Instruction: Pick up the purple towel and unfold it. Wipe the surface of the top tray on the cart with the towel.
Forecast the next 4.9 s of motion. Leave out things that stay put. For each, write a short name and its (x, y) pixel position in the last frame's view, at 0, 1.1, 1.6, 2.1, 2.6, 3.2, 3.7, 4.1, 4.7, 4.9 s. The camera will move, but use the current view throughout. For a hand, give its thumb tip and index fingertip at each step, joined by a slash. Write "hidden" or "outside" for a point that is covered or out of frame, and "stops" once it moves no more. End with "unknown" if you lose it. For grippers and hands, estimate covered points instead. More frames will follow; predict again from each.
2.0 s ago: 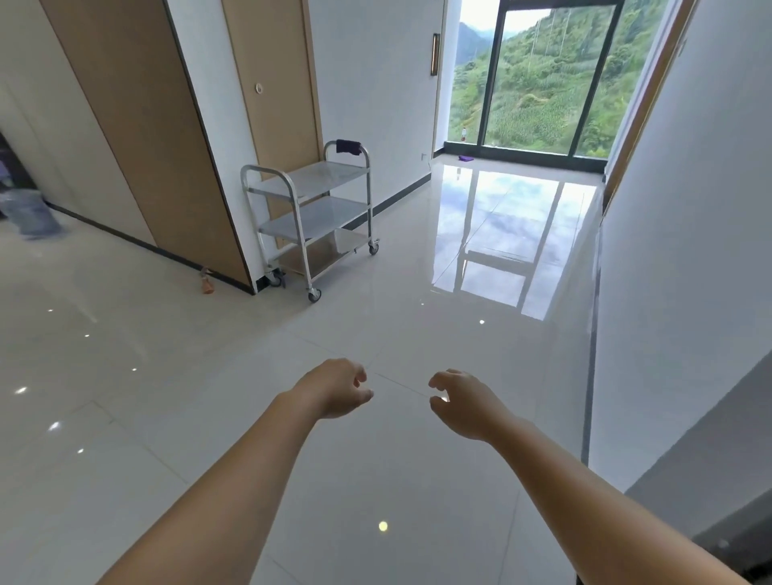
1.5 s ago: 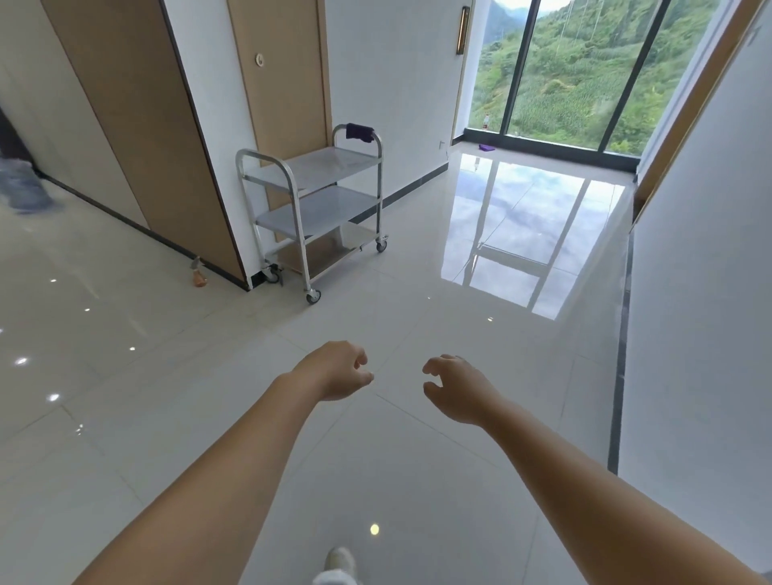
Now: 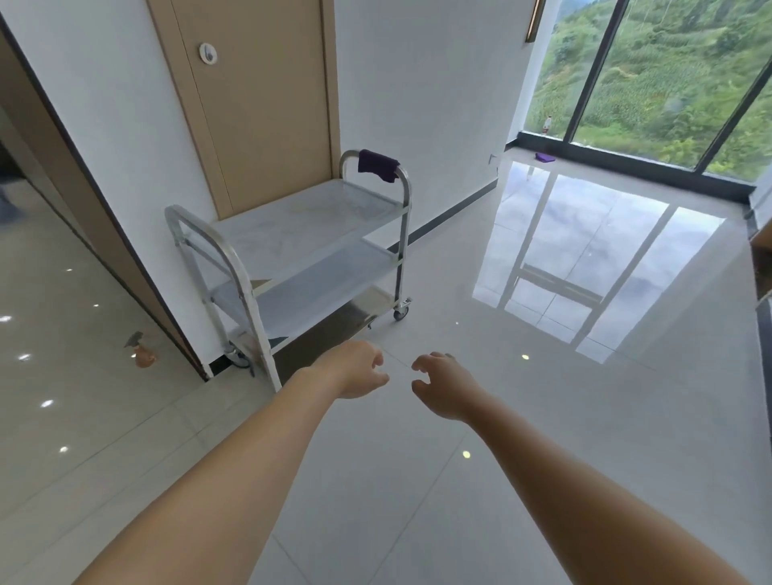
purple towel: (378, 165) (378, 165) (378, 165) (378, 165) (371, 160) (364, 165) (331, 197) (303, 237) (286, 256) (278, 254)
left hand: (388, 371)/(382, 356) (363, 199)/(362, 197) (377, 174)/(374, 175) (388, 169)/(382, 173) (378, 170)/(371, 173) (364, 156)/(355, 154) (328, 181)/(319, 190) (299, 230)/(295, 236) (254, 246)/(252, 251) (243, 240)/(241, 242)
right hand: (415, 375)/(412, 360) (379, 211)/(378, 210) (390, 180)/(386, 180) (397, 176)/(384, 169) (383, 161)/(382, 161) (347, 141)/(351, 145) (313, 174)/(318, 176) (283, 212)/(296, 211) (282, 228)/(291, 232) (280, 225)/(278, 228)

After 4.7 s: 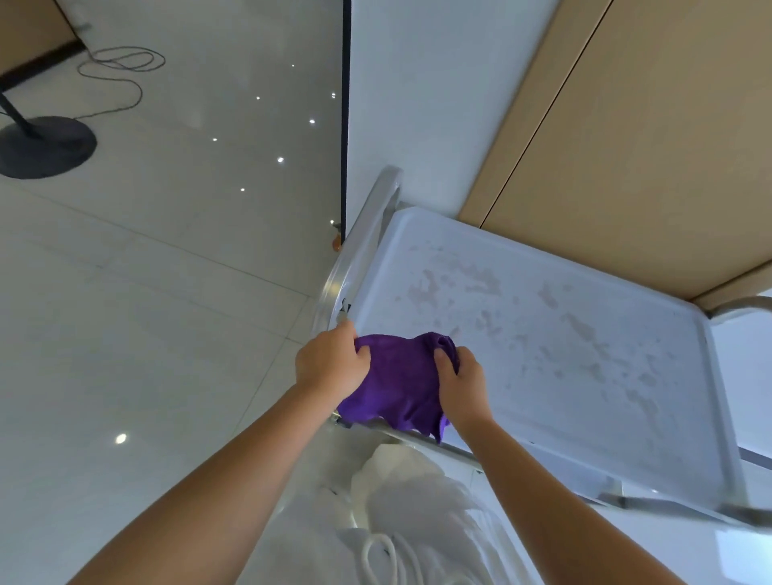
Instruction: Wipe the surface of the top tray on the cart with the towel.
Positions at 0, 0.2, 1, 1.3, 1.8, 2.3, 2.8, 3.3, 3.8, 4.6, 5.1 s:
purple towel: (398, 382) (406, 360) (390, 354) (392, 348) (394, 320) (405, 287) (411, 257) (412, 249) (421, 243) (441, 243) (457, 255)
left hand: (361, 337)/(353, 338) (370, 308)/(368, 305) (380, 352)/(352, 324) (385, 341)/(352, 325) (386, 312)/(360, 301) (398, 282)/(372, 269) (407, 253)/(382, 244) (408, 260)/(397, 247) (405, 282)/(380, 268) stops
right hand: (440, 347)/(440, 368) (454, 332)/(452, 328) (385, 367)/(381, 351) (390, 353)/(389, 334) (396, 319)/(395, 302) (408, 280)/(405, 267) (418, 246)/(410, 233) (415, 241)/(411, 226) (391, 247)/(387, 222) (413, 237)/(426, 215) (424, 233)/(448, 222)

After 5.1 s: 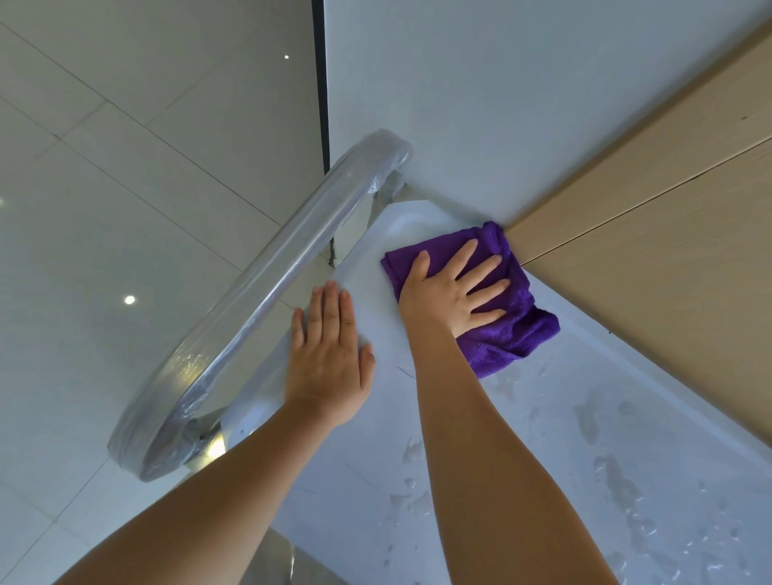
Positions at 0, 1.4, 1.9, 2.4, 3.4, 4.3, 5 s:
purple towel: (470, 297) (453, 300) (481, 316) (491, 314) (475, 377) (438, 425) (408, 498)
left hand: (362, 340)/(333, 296) (405, 332)/(383, 289) (407, 330)/(389, 289) (421, 340)/(409, 302) (418, 346)/(415, 319) (345, 434)/(358, 380) (366, 460)/(368, 380)
right hand: (426, 254)/(475, 241) (426, 273)/(460, 231) (471, 283)/(529, 272) (430, 309)/(468, 256) (426, 338)/(482, 319) (405, 385)/(459, 365) (357, 464)/(412, 419)

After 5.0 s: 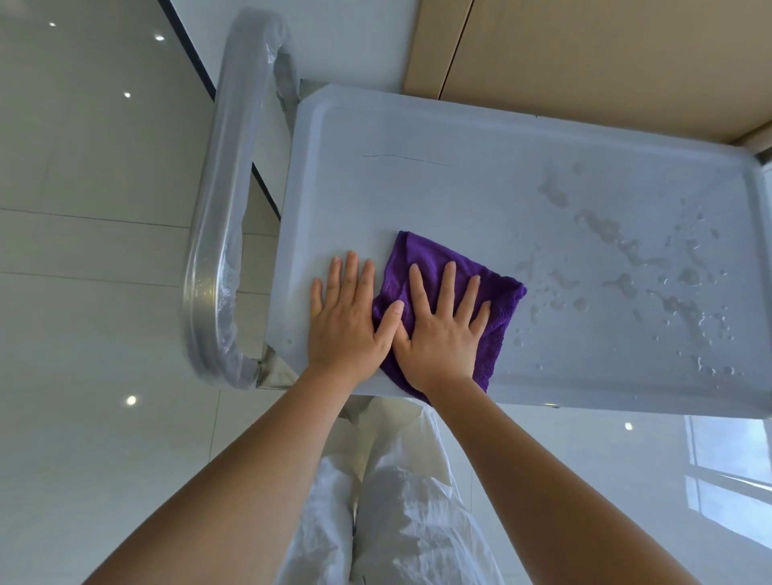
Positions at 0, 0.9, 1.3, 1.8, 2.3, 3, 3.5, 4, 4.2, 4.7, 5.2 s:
purple towel: (446, 314) (479, 343) (492, 337) (518, 337) (527, 336) (532, 336) (536, 306) (547, 239) (547, 215) (543, 186) (551, 170)
left hand: (397, 300)/(366, 254) (413, 311)/(373, 259) (405, 315)/(355, 265) (435, 312)/(416, 275) (456, 293)/(450, 250) (465, 273)/(448, 253) (484, 232)/(465, 212) (491, 223)/(469, 196) (496, 217)/(470, 197) (503, 221)/(471, 197) (497, 231)/(469, 196)
right hand: (393, 309)/(418, 261) (447, 384)/(429, 324) (482, 391)/(441, 344) (450, 339)/(472, 297) (480, 367)/(479, 313) (476, 330)/(495, 285) (481, 301)/(500, 249) (496, 230)/(515, 183) (495, 207)/(516, 162) (492, 174)/(521, 132) (499, 169)/(515, 120)

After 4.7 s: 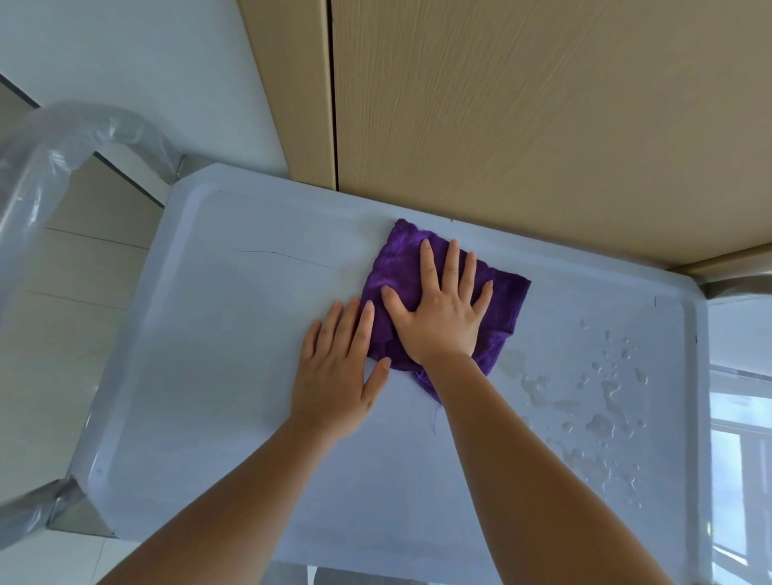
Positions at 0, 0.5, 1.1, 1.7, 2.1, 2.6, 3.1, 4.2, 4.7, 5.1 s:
purple towel: (443, 304) (447, 294) (447, 297) (466, 293) (475, 294) (489, 298) (504, 297) (513, 359) (506, 409) (508, 467)
left hand: (384, 346)/(363, 305) (381, 352)/(361, 305) (380, 354)/(360, 301) (381, 355)/(356, 306) (379, 357)/(357, 306) (380, 356)/(356, 305) (423, 369)/(403, 318) (468, 386)/(446, 337) (474, 402)/(459, 350) (479, 440)/(467, 376)
right hand: (386, 285)/(428, 239) (384, 287)/(416, 229) (413, 300)/(402, 238) (439, 277)/(475, 226) (442, 273)/(487, 222) (456, 323)/(455, 253) (468, 319)/(468, 251) (468, 370)/(490, 307) (460, 403)/(496, 350) (453, 444)/(495, 395)

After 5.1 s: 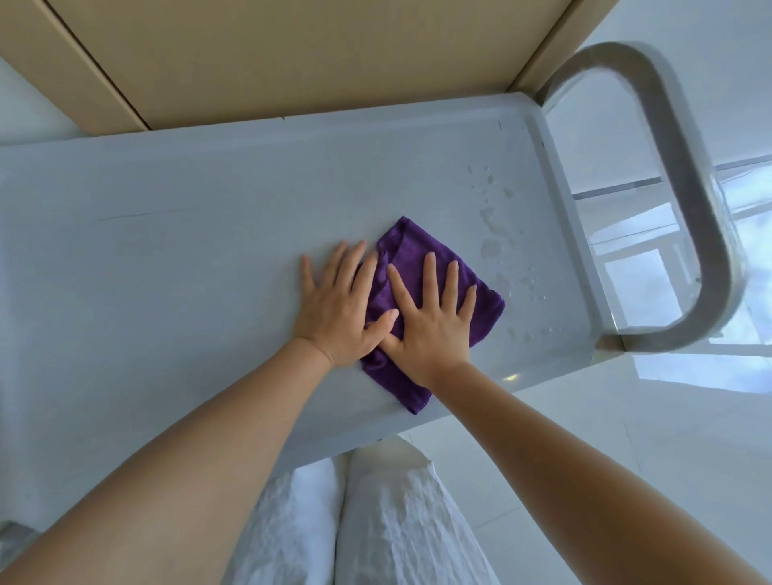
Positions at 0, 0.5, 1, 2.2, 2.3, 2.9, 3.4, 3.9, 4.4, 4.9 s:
purple towel: (425, 314) (430, 353) (444, 362) (502, 339) (503, 338) (512, 332) (512, 328) (511, 307) (502, 267) (492, 204)
left hand: (391, 304)/(364, 259) (401, 323)/(386, 271) (402, 326)/(388, 265) (439, 314)/(435, 285) (442, 313)/(436, 283) (455, 311)/(433, 285) (457, 308)/(433, 281) (455, 282)/(425, 252) (449, 237)/(418, 213) (453, 206)/(411, 192)
right hand: (369, 317)/(393, 263) (381, 371)/(397, 316) (423, 404)/(411, 341) (479, 363)/(462, 324) (484, 366)/(462, 327) (503, 350)/(470, 325) (465, 331)/(498, 295) (464, 303)/(494, 262) (453, 265)/(485, 221) (438, 203)/(472, 154)

